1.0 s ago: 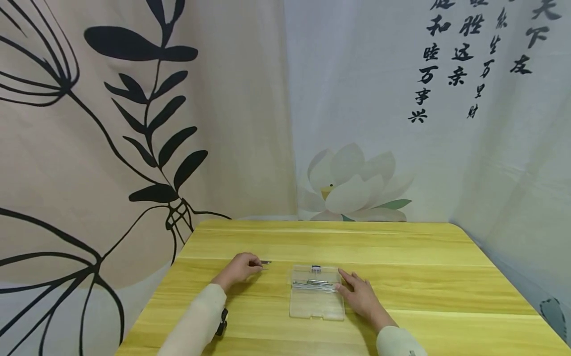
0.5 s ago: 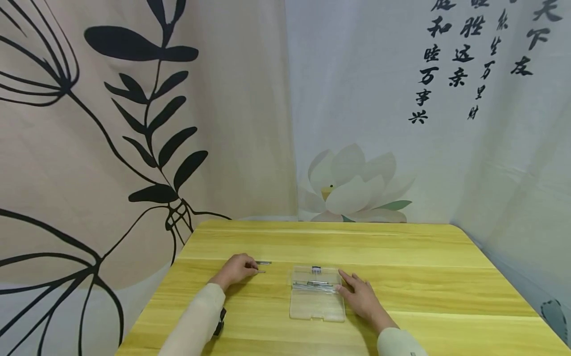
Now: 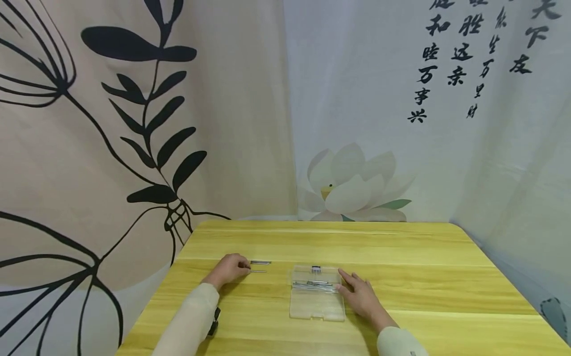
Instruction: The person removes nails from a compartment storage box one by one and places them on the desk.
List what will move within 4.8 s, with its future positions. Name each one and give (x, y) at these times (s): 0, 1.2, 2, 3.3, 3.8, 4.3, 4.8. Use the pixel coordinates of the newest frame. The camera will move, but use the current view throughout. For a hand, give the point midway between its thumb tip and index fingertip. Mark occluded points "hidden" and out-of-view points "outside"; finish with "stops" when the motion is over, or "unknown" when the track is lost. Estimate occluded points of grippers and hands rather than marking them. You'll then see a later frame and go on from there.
left hand: (245, 270) (249, 260) (280, 256) (310, 279) (310, 283) stops

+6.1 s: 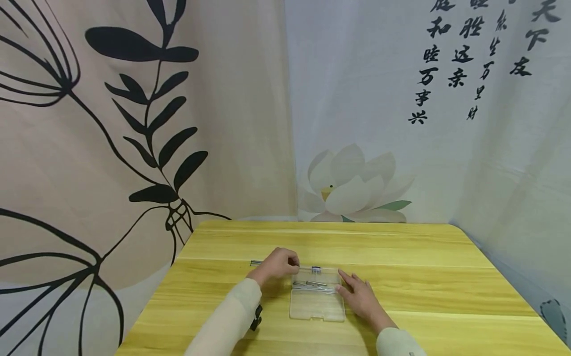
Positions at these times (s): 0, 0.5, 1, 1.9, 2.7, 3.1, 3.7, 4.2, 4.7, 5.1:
silver metal nail: (305, 268) (295, 264) (278, 265) (256, 266) stops
left hand: (293, 269) (282, 265) (265, 266) (245, 270) (246, 264) (256, 258) (291, 266) (304, 273) (307, 278) (309, 282)

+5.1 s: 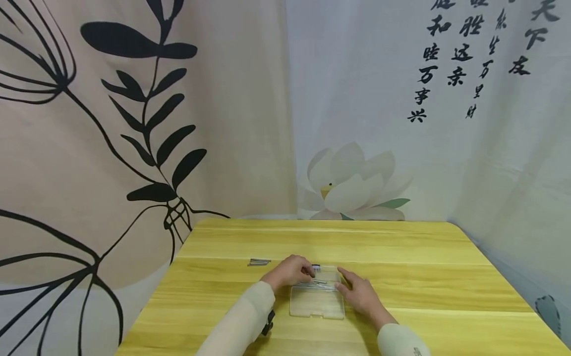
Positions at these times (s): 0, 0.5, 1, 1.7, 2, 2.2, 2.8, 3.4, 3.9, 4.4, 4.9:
silver metal nail: hidden hidden (316, 281) (312, 277) (302, 277) (300, 277) (288, 274) (262, 267) (256, 267) stops
left hand: (309, 280) (309, 282) (309, 282) (300, 271) (287, 270) (284, 271) (275, 272) (251, 268) (243, 269) (243, 266) (249, 261)

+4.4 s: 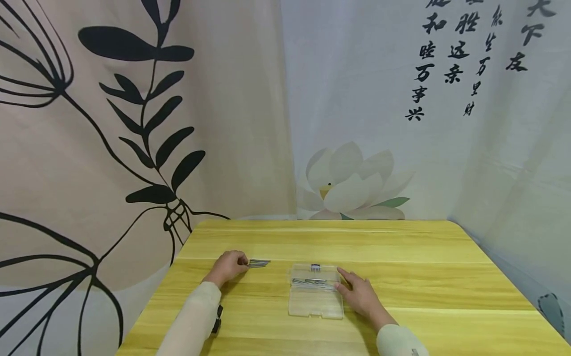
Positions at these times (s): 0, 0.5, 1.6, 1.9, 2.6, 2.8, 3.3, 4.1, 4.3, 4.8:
silver metal nail: hidden hidden hidden hidden hidden hidden (318, 281) (314, 279) (310, 277) (299, 276)
left hand: (243, 267) (248, 261) (303, 272) (308, 275) (311, 282) (310, 282) (309, 283) (301, 276) (298, 274) (287, 273)

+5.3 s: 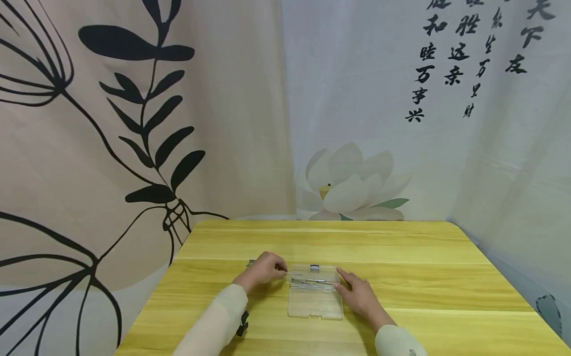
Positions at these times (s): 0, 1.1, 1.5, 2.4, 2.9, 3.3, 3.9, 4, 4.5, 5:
silver metal nail: (294, 274) (255, 270) stops
left hand: (282, 273) (244, 271) (243, 272) (248, 264) (267, 260) (286, 262) (305, 274) (306, 275) stops

